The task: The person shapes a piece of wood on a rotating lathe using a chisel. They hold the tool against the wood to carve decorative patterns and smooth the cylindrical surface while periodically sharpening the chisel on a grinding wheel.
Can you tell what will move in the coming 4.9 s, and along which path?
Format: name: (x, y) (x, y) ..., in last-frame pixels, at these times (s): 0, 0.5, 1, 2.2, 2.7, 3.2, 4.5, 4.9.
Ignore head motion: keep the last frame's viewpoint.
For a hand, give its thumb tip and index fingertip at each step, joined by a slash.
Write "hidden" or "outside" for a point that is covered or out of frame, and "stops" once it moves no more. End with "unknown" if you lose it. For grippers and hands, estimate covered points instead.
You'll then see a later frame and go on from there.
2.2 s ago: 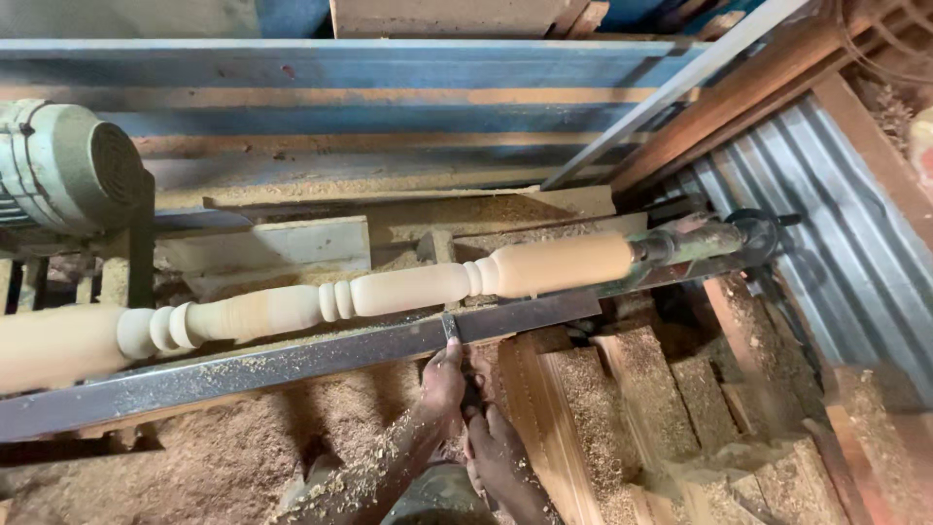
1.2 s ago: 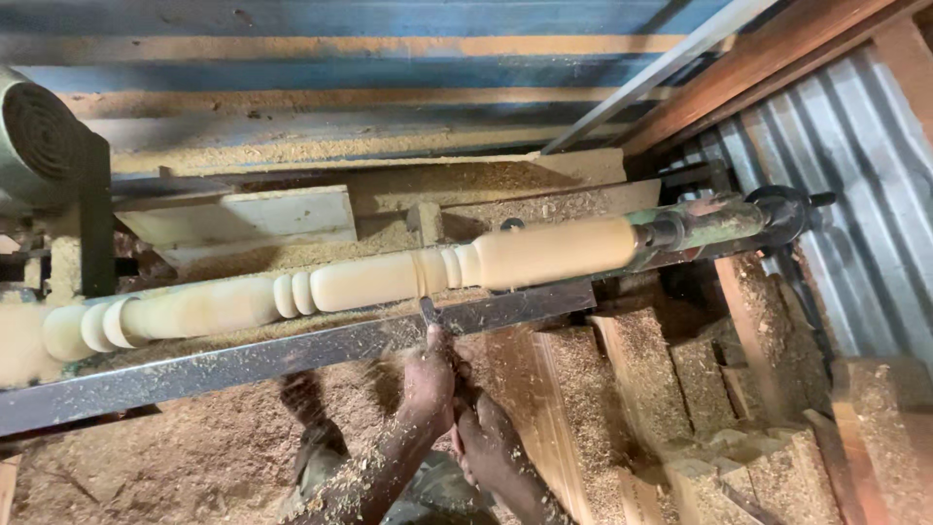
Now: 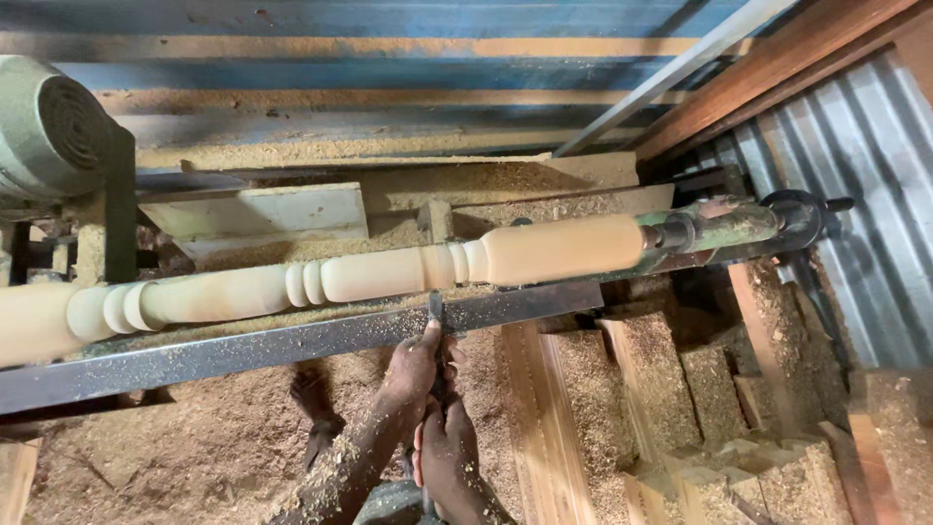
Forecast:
metal woodturning chisel: (437, 388) (456, 383) (446, 382) (448, 388) (466, 376) (452, 396) (444, 384) (463, 380)
left hand: (429, 324)/(455, 356) (418, 330)/(444, 349) (417, 327)/(444, 346) (433, 328)/(458, 361) (424, 319)/(448, 332) (440, 330)/(458, 353) (433, 316)/(453, 344) (435, 314)/(466, 344)
right hand: (430, 400)/(421, 403) (460, 393)/(460, 416) (444, 398)/(440, 417) (446, 399)/(435, 416) (467, 387)/(468, 412) (448, 396)/(435, 391) (443, 377)/(434, 371) (457, 386)/(449, 395)

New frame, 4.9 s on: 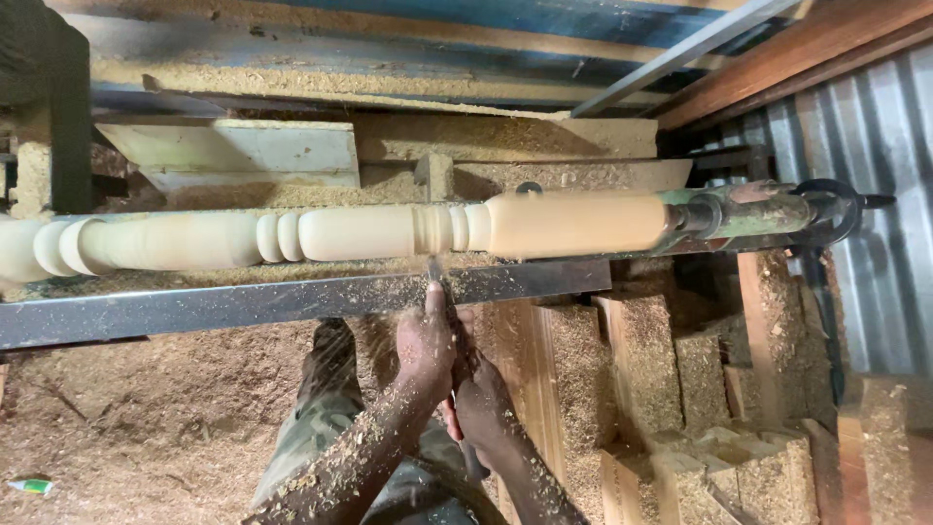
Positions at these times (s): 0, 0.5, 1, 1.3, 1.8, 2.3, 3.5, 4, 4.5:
metal woodturning chisel: (456, 357) (431, 371) (433, 367) (433, 362) (457, 360) (448, 373) (447, 370) (435, 371) (434, 367)
left hand: (432, 285)/(463, 320) (427, 297)/(446, 330) (426, 293)/(447, 323) (426, 288)/(446, 326) (431, 281)/(460, 316) (417, 297)/(445, 317) (412, 295)/(438, 320) (414, 293)/(439, 331) (405, 292)/(436, 327)
right hand: (450, 363)/(440, 370) (425, 370)/(413, 361) (429, 362)/(423, 342) (432, 356)/(415, 356) (455, 360)/(448, 357) (447, 362)/(432, 373) (445, 359)/(434, 378) (432, 355)/(419, 371) (432, 356)/(418, 360)

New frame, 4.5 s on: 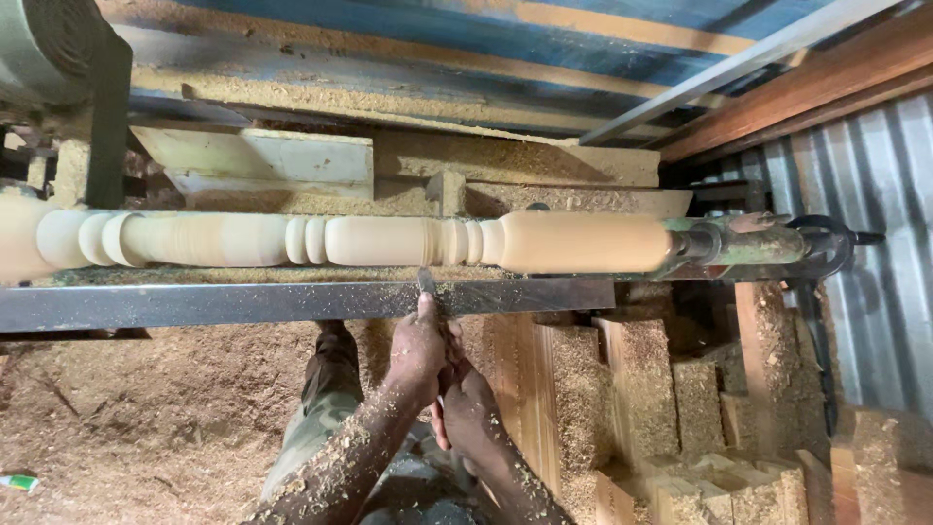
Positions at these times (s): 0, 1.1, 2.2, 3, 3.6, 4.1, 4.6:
left hand: (423, 298)/(451, 332) (425, 298)/(458, 325) (430, 295)/(461, 327) (434, 291)/(459, 329) (441, 289)/(459, 326) (434, 286)/(458, 323) (429, 286)/(458, 320)
right hand: (447, 360)/(433, 363) (450, 358)/(440, 364) (451, 350)/(442, 346) (438, 357)/(423, 359) (439, 357)/(420, 362) (450, 347)/(430, 357) (455, 332)/(432, 370)

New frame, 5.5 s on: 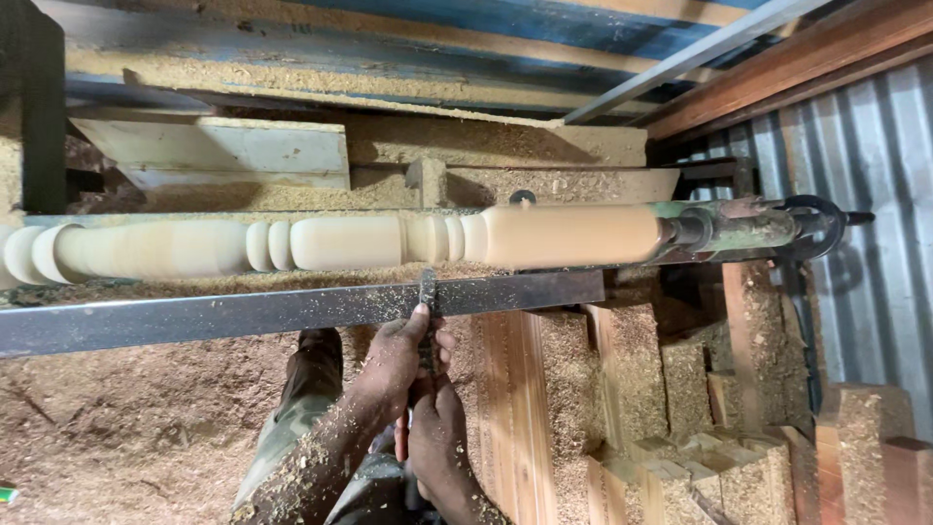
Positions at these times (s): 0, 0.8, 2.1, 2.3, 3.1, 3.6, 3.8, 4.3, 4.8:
metal woodturning chisel: (424, 373) (427, 375) (437, 364) (440, 364) (445, 365) (420, 369) (422, 369) (441, 370) (426, 373)
right hand: (421, 374)/(403, 392) (426, 366)/(399, 362) (431, 356)/(419, 348) (432, 355)/(426, 338) (442, 362)/(431, 379) (418, 371)/(403, 384) (415, 369)/(395, 388) (431, 370)/(418, 396) (419, 373)/(401, 392)

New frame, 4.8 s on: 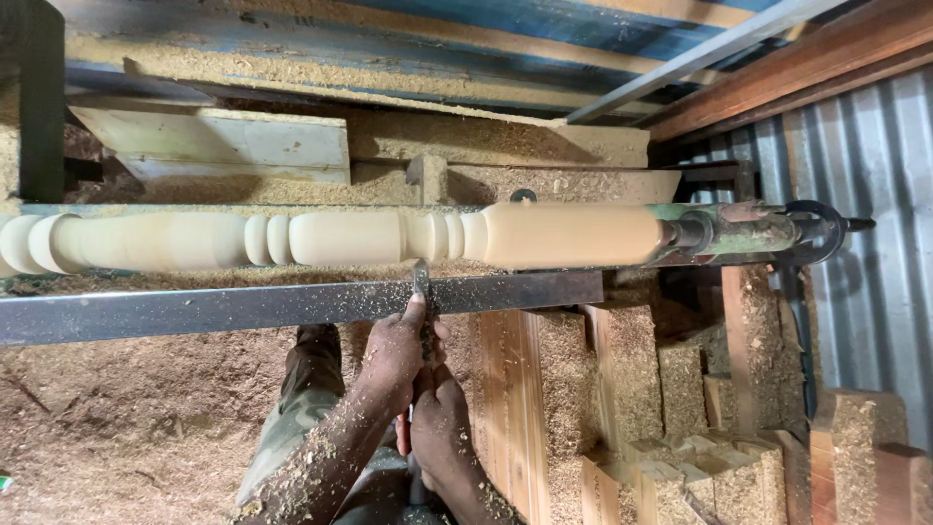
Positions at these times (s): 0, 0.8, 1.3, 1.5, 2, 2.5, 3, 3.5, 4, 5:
right hand: (417, 371)/(398, 389) (433, 358)/(416, 376) (435, 356)/(424, 390) (422, 360)/(412, 389) (416, 363)/(398, 384) (439, 358)/(424, 388) (424, 365)/(415, 346) (422, 359)/(414, 339) (417, 361)/(422, 339) (424, 361)/(419, 348)

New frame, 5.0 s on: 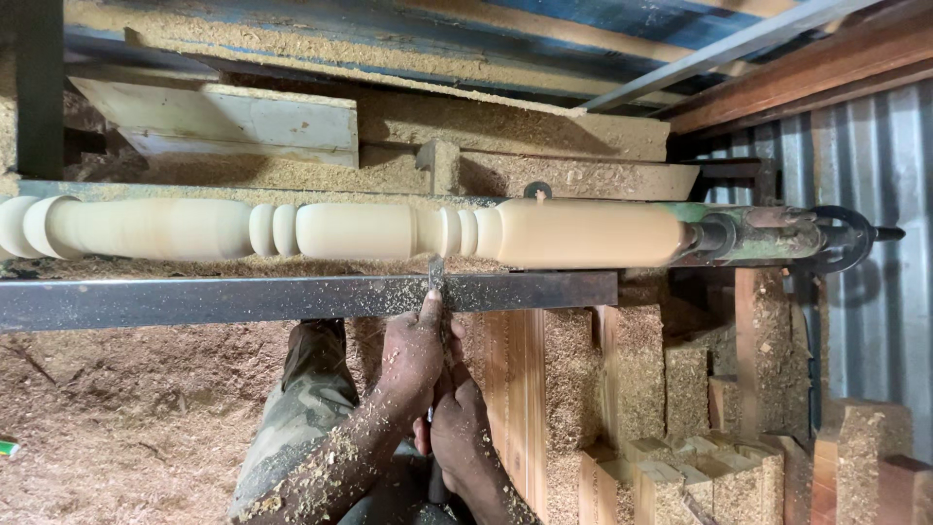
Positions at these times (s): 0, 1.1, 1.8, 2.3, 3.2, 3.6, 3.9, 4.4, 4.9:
metal woodturning chisel: (442, 370) (450, 368) (460, 372) (430, 374) (420, 376) (435, 386) (416, 385) (433, 391) (422, 393)
left hand: (434, 293)/(454, 335) (427, 292)/(458, 331) (421, 309)/(457, 329) (415, 313)/(448, 337) (414, 313)/(441, 338) (391, 309)/(438, 337) (393, 315)/(434, 344) (388, 311)/(433, 335) (412, 311)/(446, 354)
right hand: (436, 369)/(430, 354) (447, 359)/(440, 385) (463, 374)/(444, 377) (434, 386)/(433, 369) (423, 383)/(406, 394) (435, 372)/(429, 396) (422, 387)/(409, 402) (430, 375)/(423, 385) (420, 387)/(407, 408)

